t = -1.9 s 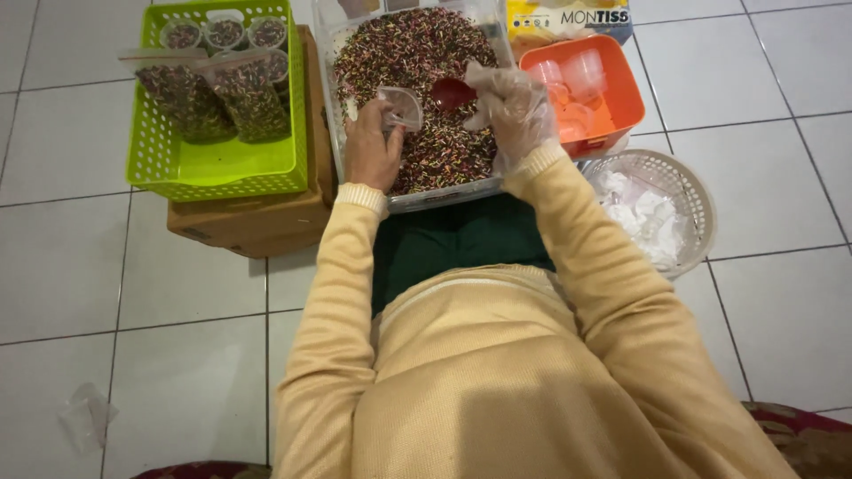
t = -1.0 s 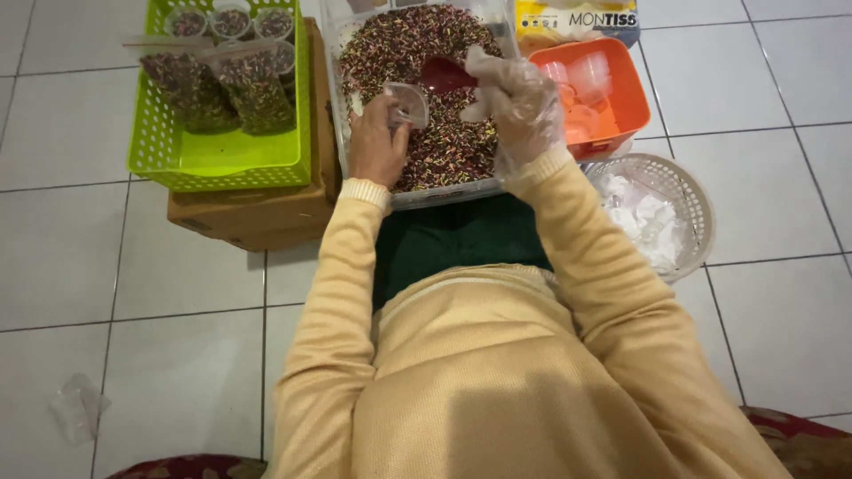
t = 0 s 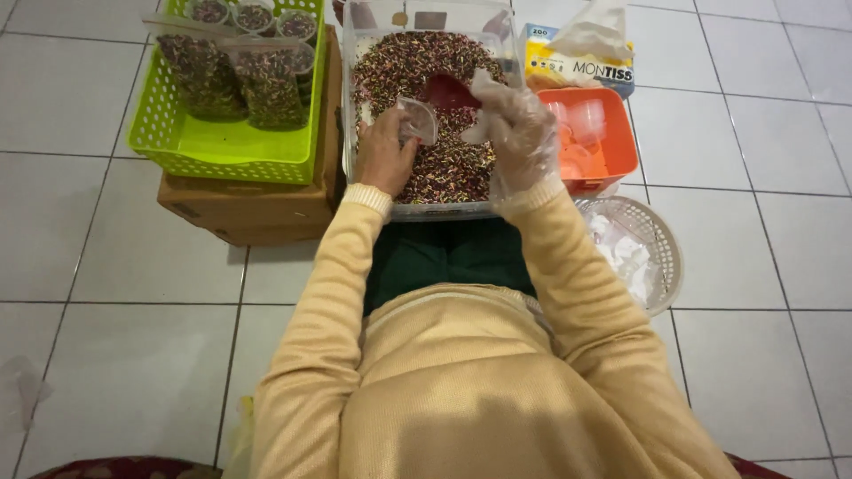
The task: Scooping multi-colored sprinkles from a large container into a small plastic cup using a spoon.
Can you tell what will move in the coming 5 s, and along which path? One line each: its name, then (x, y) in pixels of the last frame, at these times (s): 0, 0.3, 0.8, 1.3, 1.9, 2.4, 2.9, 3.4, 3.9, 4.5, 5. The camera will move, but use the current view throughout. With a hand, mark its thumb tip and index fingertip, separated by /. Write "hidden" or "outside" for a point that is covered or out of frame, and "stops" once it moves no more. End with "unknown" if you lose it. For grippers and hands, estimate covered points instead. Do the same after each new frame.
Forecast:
red plastic spoon: (450, 92) (462, 126) (461, 102) (465, 124) (454, 95) (464, 132) (459, 101) (463, 123) (465, 107) (463, 137) (445, 101)
right hand: (490, 101)/(475, 93) (478, 121)/(466, 116) (497, 99)/(486, 103) (491, 118)/(479, 116) (498, 97)/(487, 94) (489, 125)/(475, 114) (507, 98)/(492, 100) (490, 123)/(478, 118) (507, 103)/(499, 97) (487, 134)/(474, 131) (489, 102)/(473, 103)

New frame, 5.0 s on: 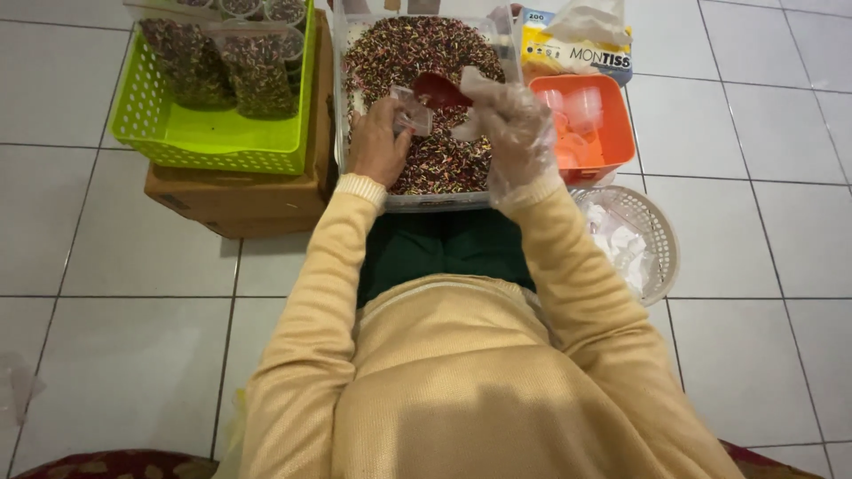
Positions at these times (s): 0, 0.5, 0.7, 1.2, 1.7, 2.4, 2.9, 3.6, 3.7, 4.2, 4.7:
red plastic spoon: (438, 90) (455, 126) (458, 111) (466, 98) (465, 122) hidden hidden hidden hidden (478, 140) (478, 140)
small clear plastic pouch: (411, 113) (410, 112) (411, 113) (412, 111) (405, 110) (477, 117) (504, 145) (472, 97) (466, 96) (435, 96) (440, 109)
left hand: (408, 128)/(402, 113) (408, 128)/(401, 113) (408, 128)/(403, 113) (406, 130)/(400, 113) (391, 103)/(389, 96) (456, 99)/(456, 96) (509, 140)/(495, 100) (454, 121)/(439, 109) (447, 113)/(442, 105) (394, 90)/(397, 81) (395, 88)/(400, 85)
right hand: (484, 92)/(467, 93) (490, 119)/(484, 104) (503, 99)/(490, 103) (493, 97)/(485, 85) (476, 121)/(481, 101) (448, 148)/(477, 106) (511, 140)/(514, 130) (476, 70)/(485, 72) (472, 65)/(481, 68) (496, 54)/(494, 42) (481, 71)/(472, 55)

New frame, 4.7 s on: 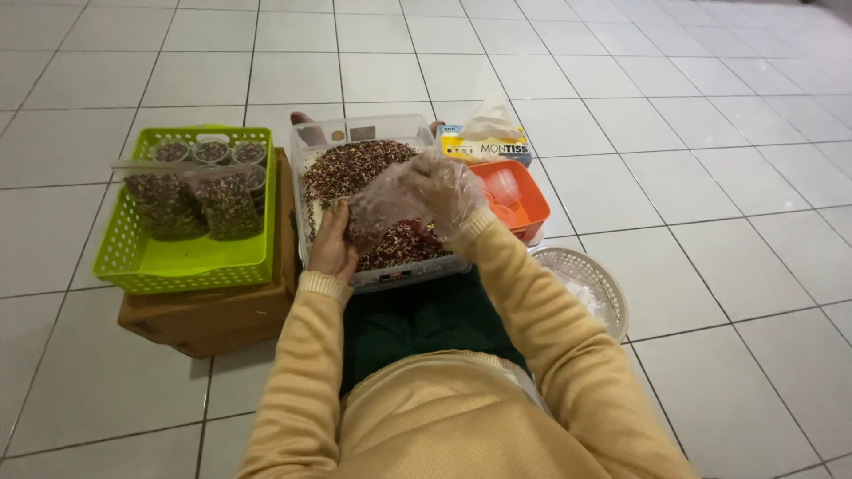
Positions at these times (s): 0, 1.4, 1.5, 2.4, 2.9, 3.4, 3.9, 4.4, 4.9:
red plastic spoon: (415, 232) (415, 232) (415, 232) hidden hidden hidden (397, 211) (398, 204) (406, 183)
small clear plastic pouch: (381, 208) (365, 213) (363, 210) (359, 216) (375, 215) (360, 207) (366, 221) stops
left hand: (344, 198)/(349, 195) (348, 196)/(326, 185) (346, 201)/(330, 190) (388, 227)/(359, 207) (389, 234)/(364, 202) (380, 219)/(363, 202) (372, 235)/(352, 208) (370, 235)/(348, 202) (367, 233)/(348, 201)
right hand: (402, 177)/(395, 167) (388, 213)/(385, 211) (377, 211)/(375, 209) (358, 216)/(358, 209) (387, 201)/(386, 199) (377, 183)/(376, 191) (412, 224)/(411, 218) (434, 218)/(431, 212) (420, 185)/(425, 160)

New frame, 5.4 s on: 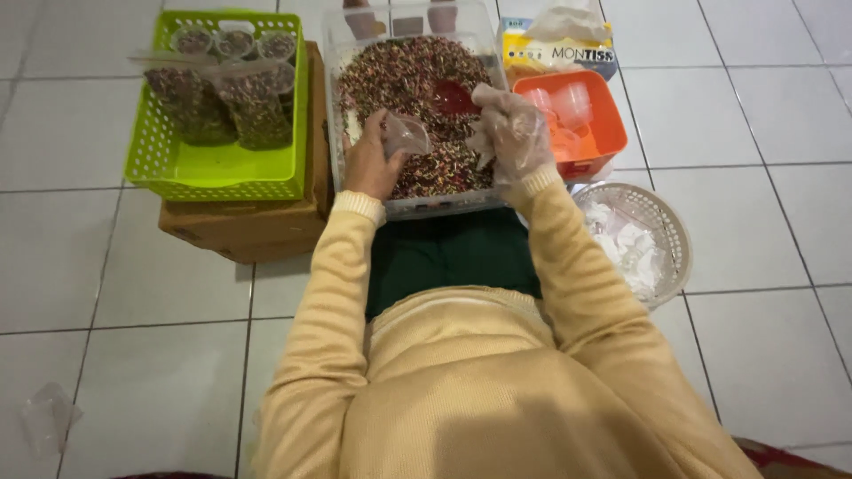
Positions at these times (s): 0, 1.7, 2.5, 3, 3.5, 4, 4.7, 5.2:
red plastic spoon: (455, 98) (464, 126) (459, 138) (436, 105) (463, 133) (459, 102) (438, 109) (458, 135)
left hand: (402, 155)/(385, 114) (395, 144)/(400, 126) (398, 147)/(400, 131) (398, 145)/(403, 128) (395, 146)/(401, 126) (410, 152)/(401, 124) (422, 155)/(402, 124) (416, 151)/(396, 124)
right hand: (466, 102)/(460, 74) (506, 122)/(490, 89) (479, 125)/(463, 122) (459, 118)/(446, 114) (483, 129)/(474, 137) (474, 119)/(479, 118) (475, 133)/(468, 133) (476, 125)/(466, 122)

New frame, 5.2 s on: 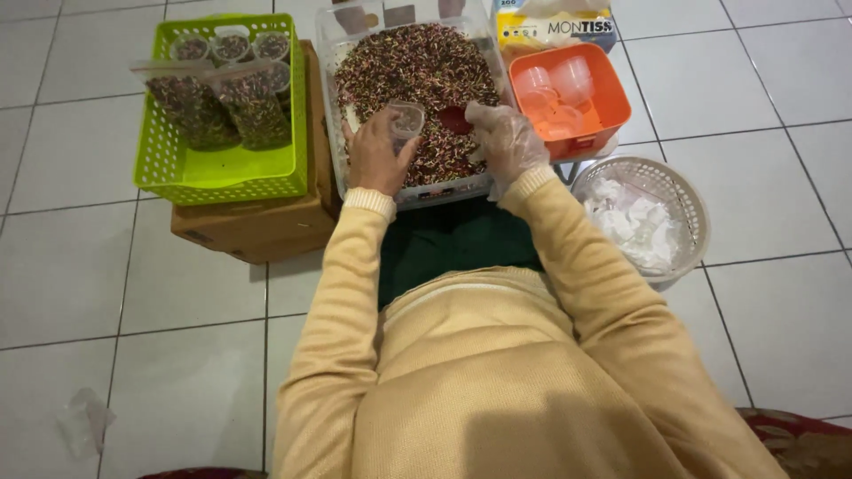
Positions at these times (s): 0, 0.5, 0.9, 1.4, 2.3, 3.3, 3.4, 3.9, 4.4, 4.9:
red plastic spoon: (457, 120) (435, 93) (452, 113) (445, 108) (444, 118) (442, 103) (433, 90) (440, 89) (430, 86) (425, 77)
right hand: (474, 108)/(463, 107) (468, 96)/(452, 91) (462, 119)/(473, 115) (472, 115)/(456, 108) (466, 122)/(455, 105) (460, 110)/(444, 99) (461, 100)/(444, 89) (466, 104)/(454, 91) (465, 83)/(456, 81) (454, 91)/(451, 81)

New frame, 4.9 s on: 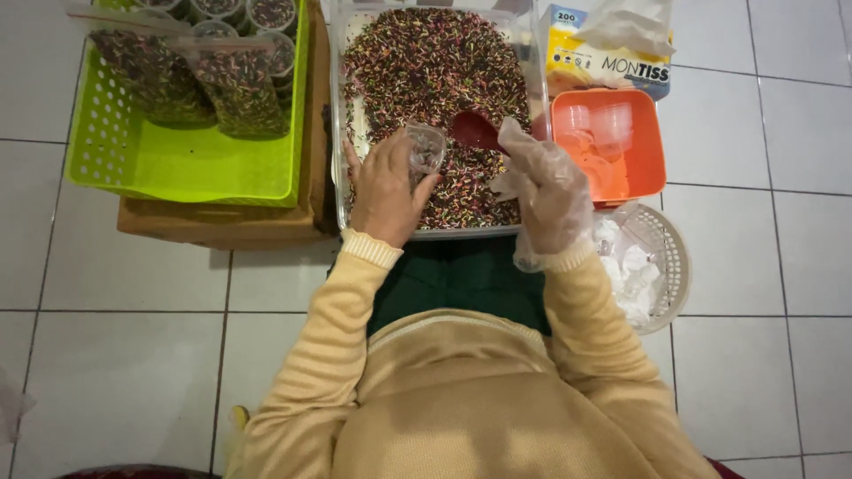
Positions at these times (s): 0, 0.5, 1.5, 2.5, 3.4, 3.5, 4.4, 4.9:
red plastic spoon: (475, 130) (478, 147) (490, 155) (486, 161) (492, 161) (494, 160) (498, 147) (496, 158)
right hand: (506, 157)/(504, 143) (521, 153)/(505, 148) (531, 161)/(519, 150) (524, 163)/(506, 152) (521, 165)/(508, 155) (537, 162)/(522, 153) stops

